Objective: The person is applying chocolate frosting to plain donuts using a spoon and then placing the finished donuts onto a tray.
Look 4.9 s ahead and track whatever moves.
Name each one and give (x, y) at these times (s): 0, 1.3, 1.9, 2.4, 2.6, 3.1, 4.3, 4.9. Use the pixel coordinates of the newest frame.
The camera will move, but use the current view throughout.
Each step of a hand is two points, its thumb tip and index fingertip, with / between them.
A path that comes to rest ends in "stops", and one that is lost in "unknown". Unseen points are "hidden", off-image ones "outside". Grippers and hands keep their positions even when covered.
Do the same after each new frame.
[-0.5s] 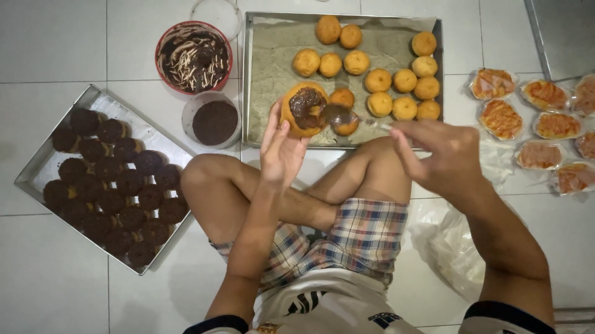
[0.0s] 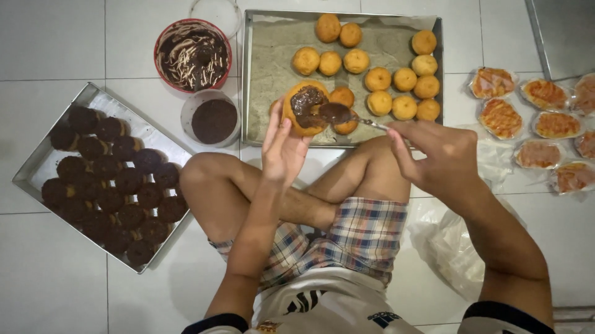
partly chocolate-frosted donut: (306, 108) (321, 116) (319, 117) (318, 114) stops
metal spoon: (363, 121) (358, 124) (364, 102) (359, 106) (349, 116) (356, 106) (371, 99) (359, 106)
left hand: (287, 120)/(286, 94) (300, 125)/(302, 99) (302, 123)/(304, 97) (299, 122)/(301, 97) (298, 123)/(300, 98) (295, 121)/(298, 95) (297, 123)/(300, 98) (293, 122)/(294, 97)
right hand: (382, 134)/(379, 131) (385, 128)/(382, 125) (391, 115)/(385, 110) (389, 116)/(381, 111) (380, 121)/(375, 118) (383, 114)/(381, 112) (400, 110)/(394, 108) (389, 117)/(382, 113)

